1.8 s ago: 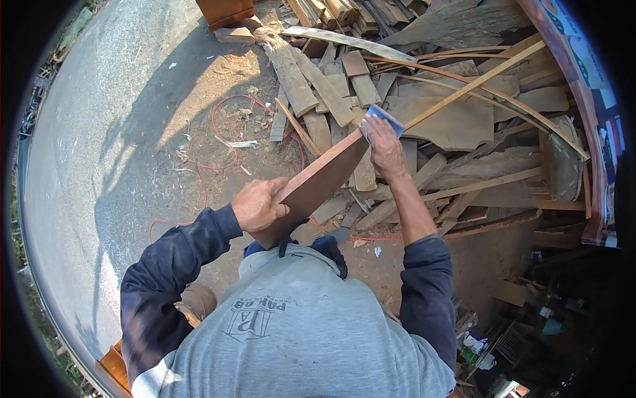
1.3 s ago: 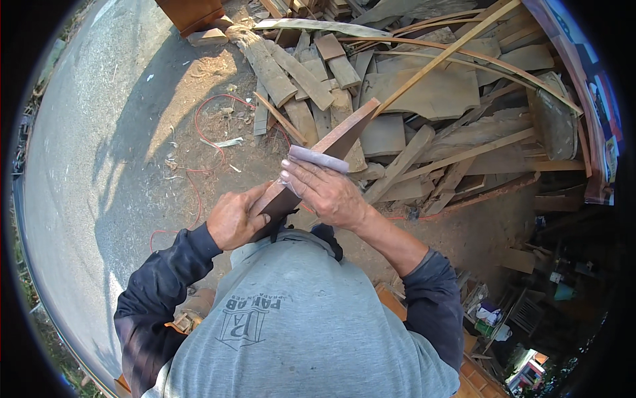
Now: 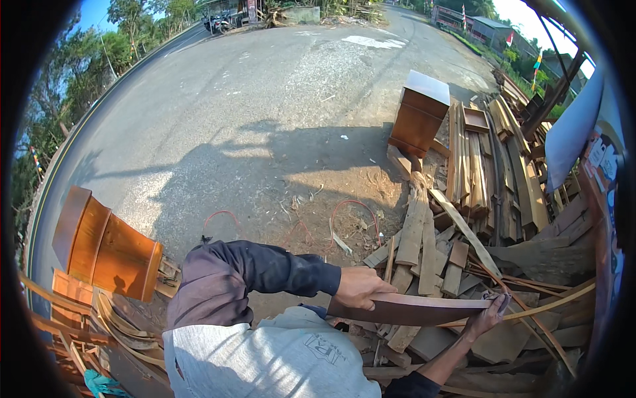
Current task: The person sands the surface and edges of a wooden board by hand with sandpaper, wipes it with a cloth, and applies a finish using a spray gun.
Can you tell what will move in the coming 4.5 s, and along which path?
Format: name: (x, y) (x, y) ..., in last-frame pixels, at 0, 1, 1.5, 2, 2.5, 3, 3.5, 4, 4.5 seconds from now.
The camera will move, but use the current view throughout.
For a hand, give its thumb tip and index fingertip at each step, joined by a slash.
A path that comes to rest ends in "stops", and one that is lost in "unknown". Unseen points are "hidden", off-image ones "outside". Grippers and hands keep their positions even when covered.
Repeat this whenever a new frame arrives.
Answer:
brown wooden board: (412, 309) (421, 290) (415, 300) (401, 312) (396, 310) (429, 304) (441, 294) (467, 292) (435, 336)
blue sandpaper sheet: (497, 300) (488, 280) (461, 300) (455, 313) (432, 371) (454, 269) (490, 301) (484, 361) (510, 357)
left hand: (369, 307)/(395, 289) (392, 293)/(409, 267) (395, 303)/(394, 288) (379, 310)/(381, 297) (368, 294)/(362, 282) (413, 279)/(411, 270) (423, 264)/(425, 259) (405, 242)/(422, 242) (409, 306)/(423, 309)
right hand: (504, 296)/(503, 287) (477, 285)/(491, 263) (458, 314)/(464, 300) (441, 319)/(452, 305) (438, 372)/(445, 369) (429, 275)/(457, 261) (478, 291)/(495, 287) (484, 362)/(483, 358) (504, 365)/(511, 364)

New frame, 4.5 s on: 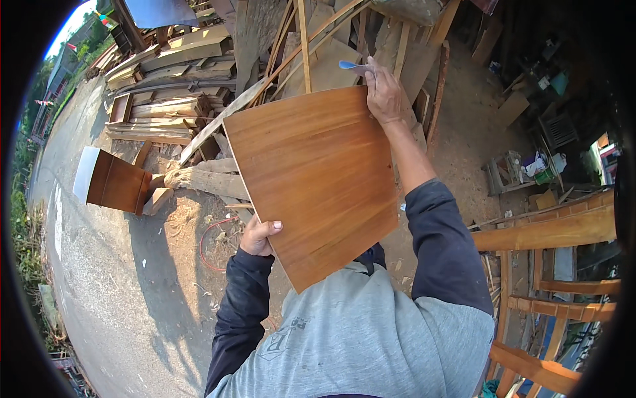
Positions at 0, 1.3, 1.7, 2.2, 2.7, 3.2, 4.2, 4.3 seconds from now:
brown wooden board: (316, 181) (311, 172) (319, 166) (327, 169) (324, 168) (338, 171) (358, 189) (358, 192)
blue sandpaper sheet: (356, 69) (253, 169) (272, 126) (408, 125) (275, 172) (423, 115) (393, 162) (407, 170)
left hand: (278, 226)/(283, 200) (268, 231)/(275, 205) (270, 232)/(279, 206) (280, 223)/(289, 199) (264, 209)/(278, 191) (275, 208)/(289, 192) (292, 175)/(314, 169) (297, 176)/(317, 170)
right hand: (365, 76)/(366, 65) (308, 150)/(314, 119) (302, 136)/(304, 105) (382, 137)/(390, 119) (328, 172)/(326, 146) (350, 136)/(353, 111) (350, 183)/(352, 165) (367, 180)/(370, 165)

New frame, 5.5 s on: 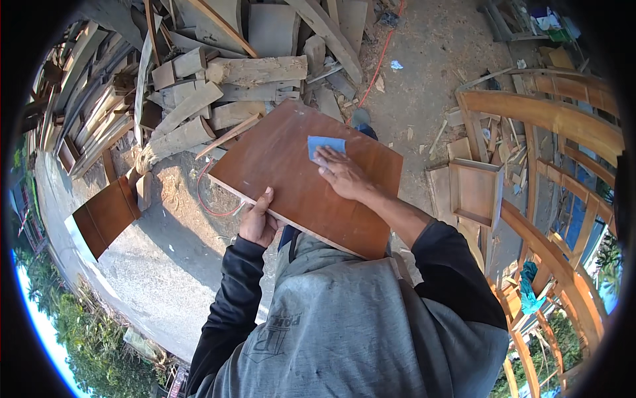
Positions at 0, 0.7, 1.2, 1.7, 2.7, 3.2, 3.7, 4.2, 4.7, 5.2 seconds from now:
brown wooden board: (308, 179) (298, 182) (293, 174) (294, 174) (278, 191) (291, 195) (302, 193) (305, 196) (305, 183) (320, 176)
blue sandpaper sheet: (326, 149) (348, 126) (327, 159) (352, 123) (335, 126) (345, 138) (371, 161) (373, 156) (382, 152) (318, 200)
left hand: (269, 194)/(277, 188) (284, 200)/(293, 196) (282, 194)/(284, 186) (290, 194)/(290, 184) (290, 201)/(287, 195) (290, 230)/(288, 221) (282, 234)/(279, 227) (262, 230)/(269, 222) (255, 206)/(265, 203) (267, 191)/(276, 186)
right hand: (319, 180)/(312, 162) (338, 143)/(340, 135) (342, 145)/(334, 129) (344, 131)/(350, 129) (336, 140)/(344, 141) (342, 162)/(342, 146) (368, 184)/(368, 168) (360, 172)/(362, 162) (365, 158)/(366, 154) (316, 238)/(306, 210)

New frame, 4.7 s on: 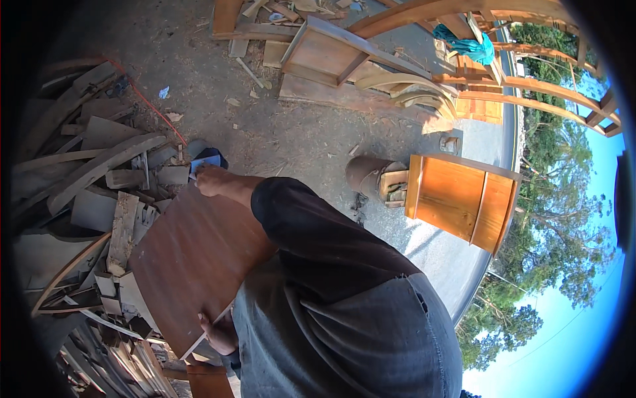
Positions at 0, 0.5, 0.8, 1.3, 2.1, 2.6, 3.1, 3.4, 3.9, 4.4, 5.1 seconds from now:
brown wooden board: (197, 261) (187, 254) (181, 259) (162, 290) (176, 301) (194, 316) (195, 309) (189, 309) (191, 305) (191, 314) (200, 320)
blue sandpaper sheet: (205, 166) (192, 279) (198, 237) (204, 216) (145, 283) (159, 291) (207, 351) (192, 345) (153, 255) (160, 289) (155, 254)
left hand: (195, 315)/(202, 300) (178, 307)/(185, 292) (181, 312)/(186, 298) (186, 314)/(190, 305) (181, 304)/(184, 291) (200, 318)/(198, 306) (207, 313)/(207, 302) (200, 310)/(202, 300) (205, 306)/(204, 295) (194, 314)/(197, 300) (217, 332)/(223, 316)
right hand: (201, 188)/(203, 181) (222, 295)/(199, 289) (211, 248)/(195, 240) (216, 226)/(205, 214) (153, 280)/(157, 268) (174, 294)/(173, 286) (204, 340)/(206, 347) (199, 335)/(201, 343) (153, 259)/(155, 250) (167, 290)/(171, 278) (168, 260)/(164, 251)

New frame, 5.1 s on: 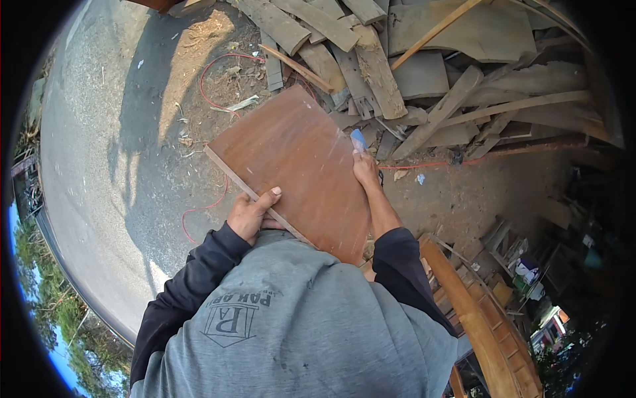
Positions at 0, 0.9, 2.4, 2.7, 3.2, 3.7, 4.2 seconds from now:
brown wooden board: (296, 171) (312, 185) (318, 188) (319, 189) (316, 184) (317, 167) (316, 155)
blue sandpaper sheet: (359, 141) (373, 192) (354, 182) (343, 152) (349, 137) (323, 175) (320, 198)
left hand: (278, 192)/(277, 194) (277, 204)/(268, 201) (289, 215)/(279, 204) (287, 210)/(277, 201) (283, 211)/(273, 204) (302, 172)/(300, 172) (298, 160)/(295, 164)
right hand: (347, 153)/(350, 145) (363, 207)/(370, 199) (340, 196)/(346, 182) (327, 166)/(334, 151) (334, 156)/(335, 155) (333, 206)/(330, 188) (328, 241)/(329, 217)

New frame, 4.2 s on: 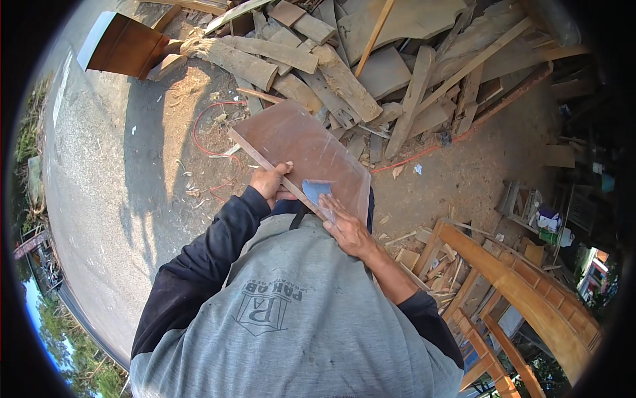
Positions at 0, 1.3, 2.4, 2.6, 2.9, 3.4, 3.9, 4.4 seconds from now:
brown wooden board: (303, 157) (439, 184) (416, 282) (422, 286) (435, 265) (384, 185) (382, 217) (421, 280)
blue sandpaper sheet: (317, 193) hidden (478, 257) (465, 255) (403, 292) (346, 290) (384, 304) (413, 317)
left hand: (289, 164)/(288, 170) (267, 112)/(268, 103) (428, 275)/(420, 261) (429, 284)/(424, 263) (433, 255)/(433, 233) (387, 174)/(389, 171) (389, 212)/(386, 207) (432, 270)/(429, 263)
right hand: (334, 230)/(329, 209) (450, 215)/(443, 199) (454, 260)/(475, 259) (447, 259)/(458, 254) (396, 289)/(402, 287) (343, 299)/(351, 296) (381, 307)/(385, 307) (401, 310)/(418, 318)

